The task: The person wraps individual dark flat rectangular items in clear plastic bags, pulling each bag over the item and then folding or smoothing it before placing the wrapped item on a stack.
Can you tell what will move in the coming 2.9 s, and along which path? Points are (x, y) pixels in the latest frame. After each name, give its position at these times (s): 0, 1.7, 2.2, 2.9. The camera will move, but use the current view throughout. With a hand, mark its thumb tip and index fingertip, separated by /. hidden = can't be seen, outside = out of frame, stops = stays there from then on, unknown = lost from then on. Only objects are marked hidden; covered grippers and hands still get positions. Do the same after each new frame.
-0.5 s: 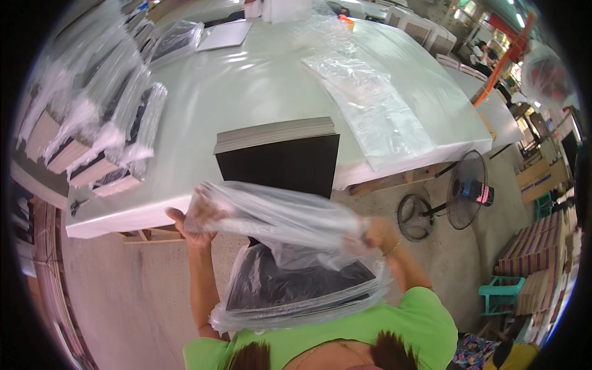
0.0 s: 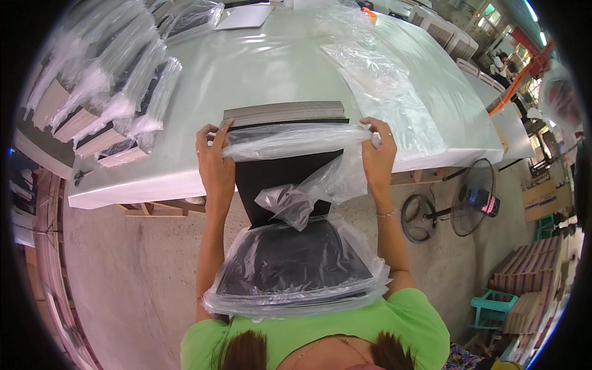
clear plastic bag: (305, 155) (377, 180) (333, 161) (323, 176)
left hand: (221, 158)/(228, 120) (350, 190)/(349, 172) (298, 140)/(301, 147) (309, 140)/(306, 147)
right hand: (369, 143)/(366, 125) (428, 120)/(397, 95) (349, 159)/(361, 108) (339, 166)/(339, 127)

